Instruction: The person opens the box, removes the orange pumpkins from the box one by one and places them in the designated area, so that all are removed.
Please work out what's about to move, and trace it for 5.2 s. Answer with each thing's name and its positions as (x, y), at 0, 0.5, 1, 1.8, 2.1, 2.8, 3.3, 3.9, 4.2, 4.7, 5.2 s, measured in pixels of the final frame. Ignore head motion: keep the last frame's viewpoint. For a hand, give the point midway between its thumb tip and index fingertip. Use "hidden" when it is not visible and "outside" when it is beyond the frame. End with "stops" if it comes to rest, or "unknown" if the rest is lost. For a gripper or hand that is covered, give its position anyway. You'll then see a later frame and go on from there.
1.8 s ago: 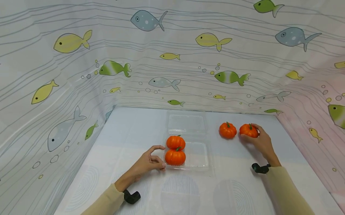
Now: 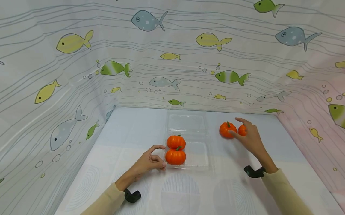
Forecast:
small orange pumpkin: (175, 157) (175, 157) (175, 157) (175, 157) (175, 157) (176, 157) (178, 155) (181, 152) (184, 148) (187, 146) (191, 145)
right hand: (230, 125) (212, 131) (194, 141) (177, 151) (176, 153) (173, 153) (174, 154) (177, 151) (180, 147) (183, 146) (187, 145)

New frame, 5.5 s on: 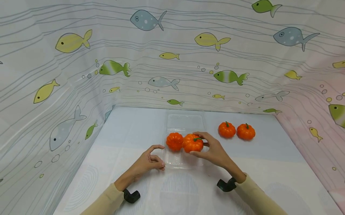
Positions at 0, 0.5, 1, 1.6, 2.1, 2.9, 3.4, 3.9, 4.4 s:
small orange pumpkin: (192, 144) (199, 143) (208, 143) (219, 143) (227, 143) (230, 144) stops
right hand: (189, 144) (196, 143) (205, 143) (217, 142) (225, 142) (228, 143) (229, 143) (231, 136) (219, 132)

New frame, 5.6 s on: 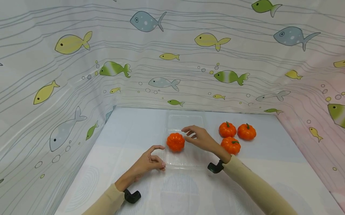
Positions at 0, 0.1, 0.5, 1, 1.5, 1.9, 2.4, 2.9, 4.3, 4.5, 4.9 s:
small orange pumpkin: (176, 142) (176, 142) (176, 144) (176, 149) (176, 154) (179, 157) (179, 156) (179, 152) (192, 141) (196, 141) (201, 141)
right hand: (180, 135) (177, 136) (174, 141) (173, 147) (171, 151) (174, 157) (173, 157) (175, 152) (189, 141) (192, 141) (198, 141)

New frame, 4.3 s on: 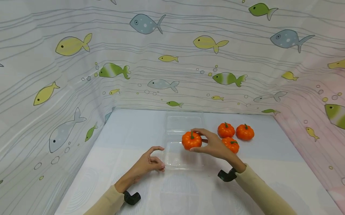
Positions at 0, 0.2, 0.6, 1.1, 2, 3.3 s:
small orange pumpkin: (191, 141) (195, 141) (200, 141) (211, 139) (231, 138) (250, 141)
right hand: (188, 141) (191, 141) (197, 141) (209, 139) (229, 137) (250, 138)

